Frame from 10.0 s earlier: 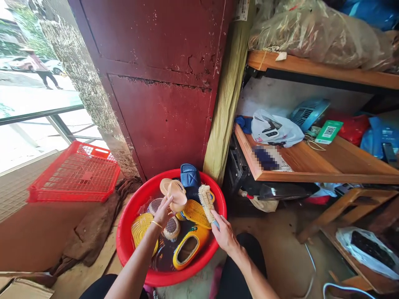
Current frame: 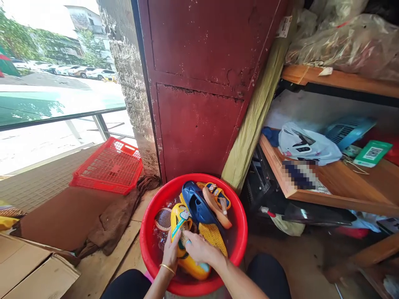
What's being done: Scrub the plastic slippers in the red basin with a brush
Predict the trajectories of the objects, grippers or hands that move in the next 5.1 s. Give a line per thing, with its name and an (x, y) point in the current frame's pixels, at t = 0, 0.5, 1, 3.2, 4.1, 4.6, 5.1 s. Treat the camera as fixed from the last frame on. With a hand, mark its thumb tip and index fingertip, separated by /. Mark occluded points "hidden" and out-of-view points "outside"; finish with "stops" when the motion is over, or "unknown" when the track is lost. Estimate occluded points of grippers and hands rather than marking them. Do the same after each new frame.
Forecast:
scrub brush with blue handle: (186, 240) (198, 231) (194, 212) (215, 202) (215, 217) (203, 221) (188, 227)
beige sandal: (165, 218) (165, 218) (165, 218) (177, 221) (167, 219) stops
small yellow sandal with teal insole: (180, 223) (175, 224) hidden (227, 204) stops
yellow slipper with green cartoon: (195, 266) (195, 266) (195, 266) (195, 266) (193, 259) (180, 230) (179, 234)
right hand: (191, 243)/(183, 237) (208, 263)/(198, 245) (205, 237)/(198, 223) (221, 220)/(220, 214) (215, 238)/(214, 229) unknown

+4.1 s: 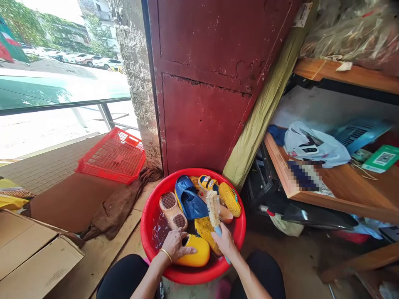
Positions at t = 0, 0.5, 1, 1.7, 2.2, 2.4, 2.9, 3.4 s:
scrub brush with blue handle: (214, 212) (202, 215) (188, 220) (199, 199) (198, 200) (185, 216) (180, 212) (194, 203)
yellow slipper with green cartoon: (191, 250) (180, 222) (179, 226) (184, 227) (185, 223) (184, 222) (184, 223) (181, 227)
left hand: (195, 249)/(189, 241) (176, 212)/(184, 219) (180, 217)/(179, 215) (182, 230)/(179, 215) (179, 230)/(169, 212) (180, 231)/(169, 212) (181, 232)/(173, 213) (182, 232)/(180, 223)

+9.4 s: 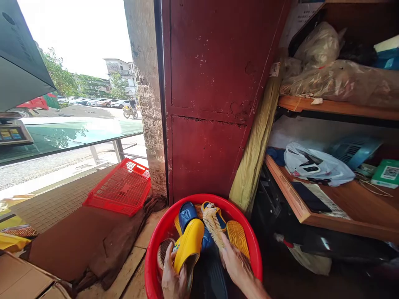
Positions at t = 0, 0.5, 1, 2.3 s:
scrub brush with blue handle: (214, 228) (208, 249) (201, 276) (201, 294)
left hand: (186, 260)/(173, 243) (192, 258)/(186, 251) stops

